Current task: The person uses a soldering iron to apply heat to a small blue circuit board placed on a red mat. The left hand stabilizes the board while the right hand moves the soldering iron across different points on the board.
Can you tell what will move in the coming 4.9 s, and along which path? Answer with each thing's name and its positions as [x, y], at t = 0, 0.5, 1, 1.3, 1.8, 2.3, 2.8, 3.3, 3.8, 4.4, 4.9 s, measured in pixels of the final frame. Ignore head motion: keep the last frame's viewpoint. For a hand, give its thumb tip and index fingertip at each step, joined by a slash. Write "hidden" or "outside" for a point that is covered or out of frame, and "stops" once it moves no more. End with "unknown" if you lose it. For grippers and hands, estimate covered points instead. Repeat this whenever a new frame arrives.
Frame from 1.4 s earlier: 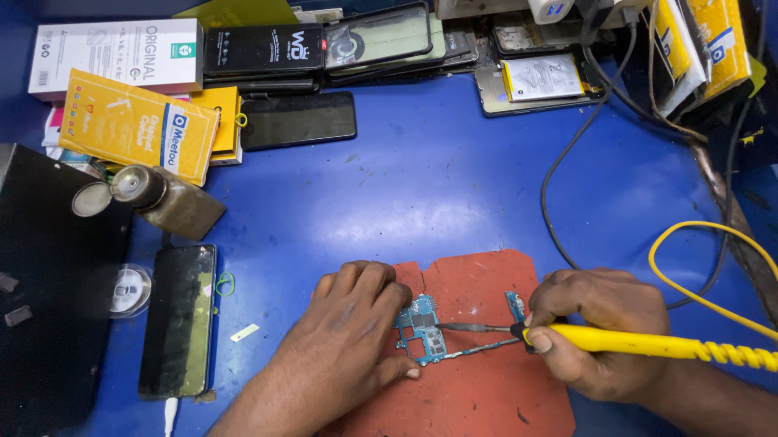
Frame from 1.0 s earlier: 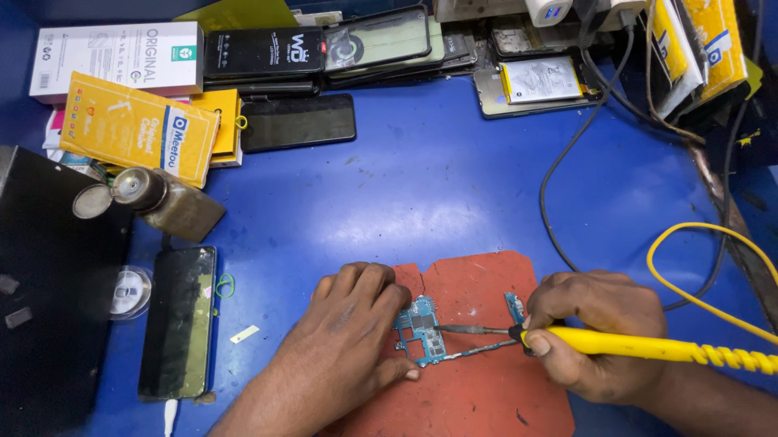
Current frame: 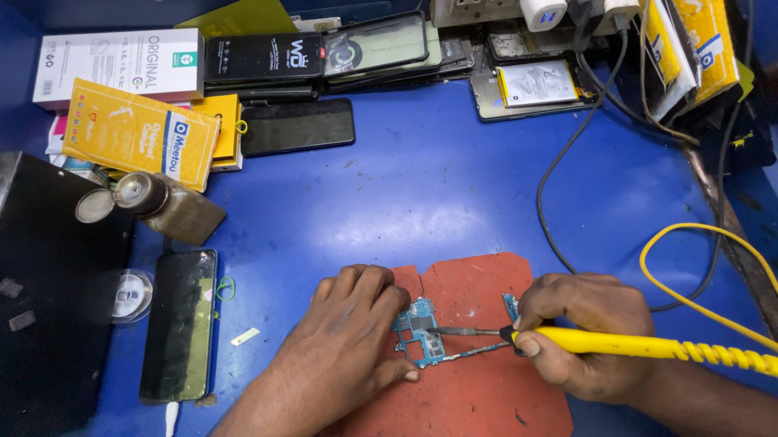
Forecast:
yellow soldering iron: [602, 342] [601, 346] [605, 346] [605, 346] [606, 345] [606, 344] [602, 347] [600, 349] [598, 350] [601, 350] [598, 325]
right hand: [519, 335]/[532, 327] [521, 334]/[533, 326] [522, 333]/[536, 327] [520, 333]/[535, 328] [523, 333]/[537, 328] [523, 333]/[536, 328] [520, 336]/[534, 329] [519, 339]/[531, 331] [516, 341]/[529, 332] [518, 338]/[531, 330] [528, 322]/[537, 314]

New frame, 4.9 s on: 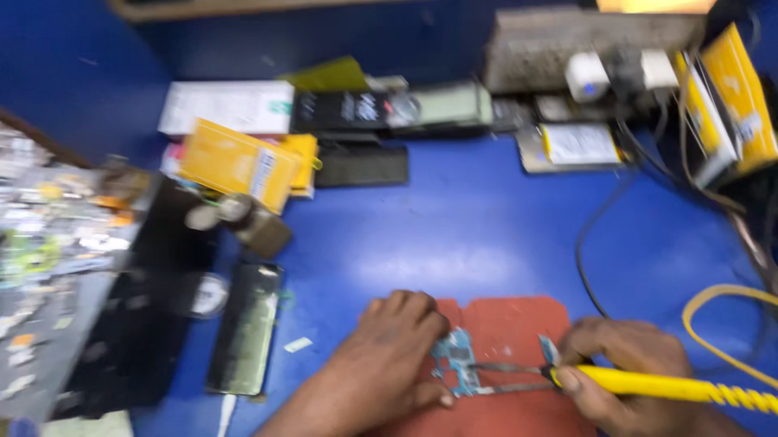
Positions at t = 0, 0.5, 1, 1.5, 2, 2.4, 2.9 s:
yellow soldering iron: [637, 384] [613, 347] [612, 349] [623, 371] [642, 391] [635, 401] [626, 401]
left hand: [445, 405]/[443, 332] [437, 335]/[432, 303] [415, 261]/[408, 255] [433, 351]/[429, 320] [437, 411]/[444, 333] [438, 408]/[439, 334] [442, 403]/[436, 335]
right hand: [562, 372]/[571, 364] [544, 344]/[551, 341] [531, 347]/[540, 342] [542, 359]/[554, 356] [560, 372]/[572, 369] [555, 377]/[569, 374] [548, 379]/[561, 374]

